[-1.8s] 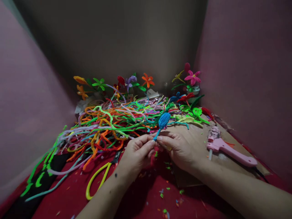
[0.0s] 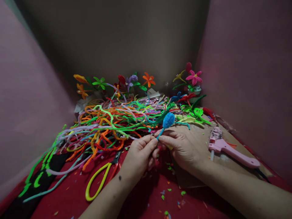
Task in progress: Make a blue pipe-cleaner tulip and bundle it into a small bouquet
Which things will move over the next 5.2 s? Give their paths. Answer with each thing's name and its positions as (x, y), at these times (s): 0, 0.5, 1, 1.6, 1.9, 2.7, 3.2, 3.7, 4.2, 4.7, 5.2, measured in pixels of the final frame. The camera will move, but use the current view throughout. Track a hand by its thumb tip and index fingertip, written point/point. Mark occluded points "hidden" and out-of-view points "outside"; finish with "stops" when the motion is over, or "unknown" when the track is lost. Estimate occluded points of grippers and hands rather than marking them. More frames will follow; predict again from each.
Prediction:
left hand: (159, 141)/(161, 148) (156, 141)/(156, 152) (157, 143)/(159, 151) (155, 146)/(159, 146) (158, 143)/(158, 151) (156, 144)/(159, 147) (156, 142)/(156, 152) (158, 146)/(160, 146) (157, 142)/(159, 150) (156, 145)/(159, 153) (154, 146)/(157, 152)
right hand: (160, 139)/(156, 136) (157, 142)/(154, 138) (160, 143)/(158, 141) (159, 140)/(154, 135) (158, 140)/(153, 134) (157, 140)/(152, 135) (159, 141)/(154, 135) (158, 139)/(153, 134) (156, 141)/(150, 136) (157, 143)/(152, 138) (157, 140)/(151, 138)

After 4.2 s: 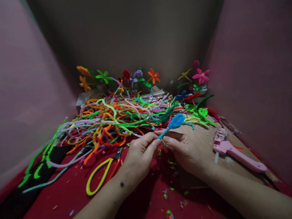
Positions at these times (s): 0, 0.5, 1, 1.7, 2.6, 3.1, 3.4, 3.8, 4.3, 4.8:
left hand: (162, 139)/(164, 148) (162, 143)/(165, 151) (159, 143)/(162, 150) (163, 142)/(166, 152) (161, 140)/(161, 147) (158, 147)/(163, 145) (158, 143)/(161, 148) (163, 141)/(163, 151) (163, 143)/(165, 145) (160, 141)/(162, 148)
right hand: (162, 138)/(156, 133) (163, 141)/(158, 135) (163, 138)/(156, 135) (165, 141)/(160, 135) (163, 140)/(158, 133) (163, 137)/(157, 133) (161, 141)/(156, 133) (163, 142)/(158, 134) (164, 140)/(163, 134) (162, 140)/(166, 145)

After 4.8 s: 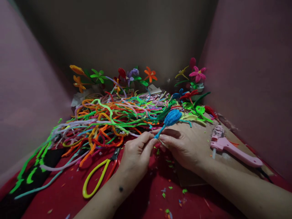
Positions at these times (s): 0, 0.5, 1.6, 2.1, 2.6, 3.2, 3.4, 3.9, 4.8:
left hand: (157, 141)/(159, 147) (158, 138)/(156, 150) (155, 140)/(157, 147) (159, 138)/(158, 149) (159, 139)/(163, 148) (156, 144)/(159, 139) (156, 141)/(159, 141) (159, 140)/(158, 147) (162, 144)/(165, 153)
right hand: (159, 139)/(163, 144) (160, 139)/(155, 133) (158, 140)/(152, 134) (162, 141)/(158, 139) (160, 141)/(155, 134) (160, 136)/(156, 138) (159, 138)/(155, 138) (161, 138)/(154, 131) (163, 141)/(160, 136)

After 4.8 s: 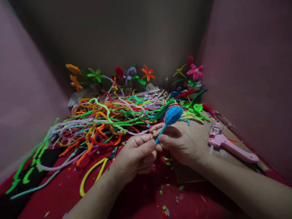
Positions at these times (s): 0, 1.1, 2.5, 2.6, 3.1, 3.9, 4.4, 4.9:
left hand: (158, 142)/(162, 150) (155, 140)/(157, 152) (157, 137)/(154, 148) (156, 137)/(155, 148) (155, 139)/(158, 148) (154, 138)/(152, 150) (154, 142)/(157, 149) (157, 141)/(162, 140)
right hand: (159, 138)/(156, 133) (159, 142)/(153, 134) (157, 137)/(151, 133) (157, 138)/(152, 133) (157, 140)/(153, 137) (155, 139)/(154, 136) (157, 143)/(157, 143) (156, 139)/(157, 138)

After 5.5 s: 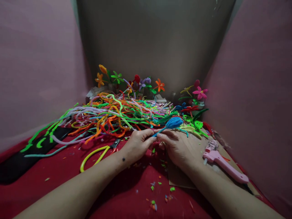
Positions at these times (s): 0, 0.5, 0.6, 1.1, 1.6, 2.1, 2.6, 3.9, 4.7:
blue pipe-cleaner tulip: (171, 125) (172, 124) (171, 122) (169, 120) (171, 121) (170, 121) (170, 121) (171, 123) (169, 130)
left hand: (158, 138)/(158, 145) (160, 137)/(156, 146) (160, 137)/(157, 145) (159, 136)/(162, 143) (159, 140)/(162, 140) (160, 136)/(160, 142) (160, 139)/(161, 145) (162, 139)/(161, 145) (155, 141)/(151, 150)
right hand: (158, 136)/(158, 136) (159, 136)/(157, 136) (159, 136)/(156, 135) (159, 136)/(156, 131) (160, 132)/(156, 131) (159, 136)/(155, 131) (161, 135)/(159, 133) (159, 133)/(158, 134) (156, 142)/(155, 137)

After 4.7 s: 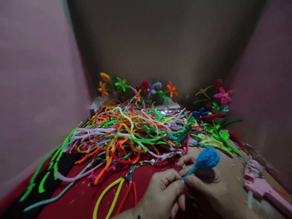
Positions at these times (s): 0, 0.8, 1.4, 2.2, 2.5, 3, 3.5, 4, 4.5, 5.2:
blue pipe-cleaner tulip: (203, 162) (210, 162) (209, 165) (204, 159) (202, 163) (211, 167) (210, 165) (210, 162) (209, 161) (212, 167)
left hand: (187, 179)/(183, 192) (187, 188)/(192, 201) (181, 183)/(185, 185) (185, 185)/(186, 184) (183, 185)/(190, 184) (193, 189)/(195, 204) (191, 187)/(193, 192) (193, 183)/(192, 200) (191, 184)/(193, 196) (189, 189)/(193, 190)
right hand: (187, 178)/(183, 170) (195, 190)/(189, 185) (187, 181)/(178, 170) (190, 178)/(183, 179) (186, 186)/(177, 176) (192, 187)/(183, 177) (190, 181)/(186, 178) (195, 188)/(186, 176) (196, 190)/(189, 174) (197, 189)/(194, 181)

